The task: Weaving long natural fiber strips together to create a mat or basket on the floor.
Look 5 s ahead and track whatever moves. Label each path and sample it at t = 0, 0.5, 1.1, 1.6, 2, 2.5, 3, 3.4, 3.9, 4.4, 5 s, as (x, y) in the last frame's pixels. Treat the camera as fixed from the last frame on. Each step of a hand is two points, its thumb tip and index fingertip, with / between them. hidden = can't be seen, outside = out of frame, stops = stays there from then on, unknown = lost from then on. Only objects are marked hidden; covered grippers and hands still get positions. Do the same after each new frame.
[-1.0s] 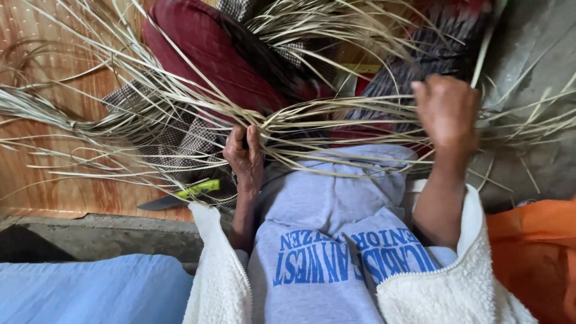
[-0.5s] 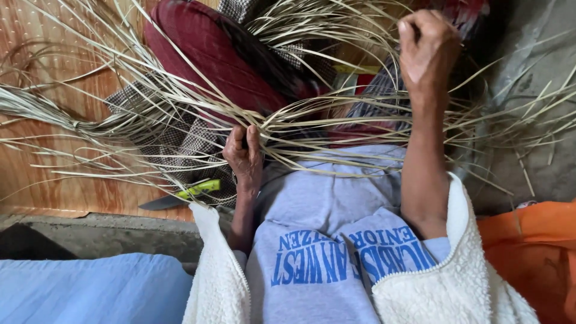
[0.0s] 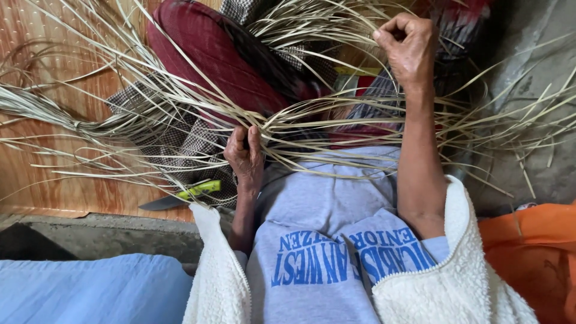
single long pale fiber strip: (362, 20) (396, 21) (381, 37) (333, 99) (364, 102) (350, 122) (321, 118) (358, 60) (287, 126) (283, 155) (287, 95)
left hand: (254, 127)/(251, 144) (256, 127)/(252, 144) (238, 142)/(219, 135) (328, 124)/(323, 126) (315, 151)/(317, 153) (189, 149)/(194, 148) (94, 185)/(103, 186) (329, 172)/(332, 164) (307, 132)/(317, 115) (207, 212)/(210, 206) (185, 101)/(198, 90)
right hand: (376, 34)/(379, 34) (411, 22)/(418, 13) (390, 43)/(389, 35) (339, 81)/(335, 71) (428, 26)/(428, 19) (542, 37)/(553, 39) (529, 65)/(537, 57) (353, 70)/(357, 61) (310, 131)/(306, 137) (352, 104)/(348, 103) (437, 97)/(425, 94)

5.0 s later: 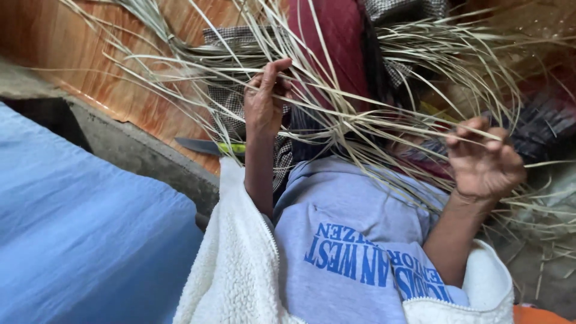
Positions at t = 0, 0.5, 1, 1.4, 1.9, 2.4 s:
single long pale fiber strip: (369, 101) (359, 97) (359, 88) (346, 81) (347, 126) (344, 133)
left hand: (270, 67)/(284, 63) (228, 68)/(243, 63) (193, 66)/(205, 62) (168, 72)/(180, 66) (163, 75)/(174, 67) (140, 80)/(152, 77)
right hand: (503, 155)/(494, 148) (534, 148)/(537, 141) (565, 148)/(570, 131) (535, 143)/(531, 141) (537, 165)/(537, 167) outside

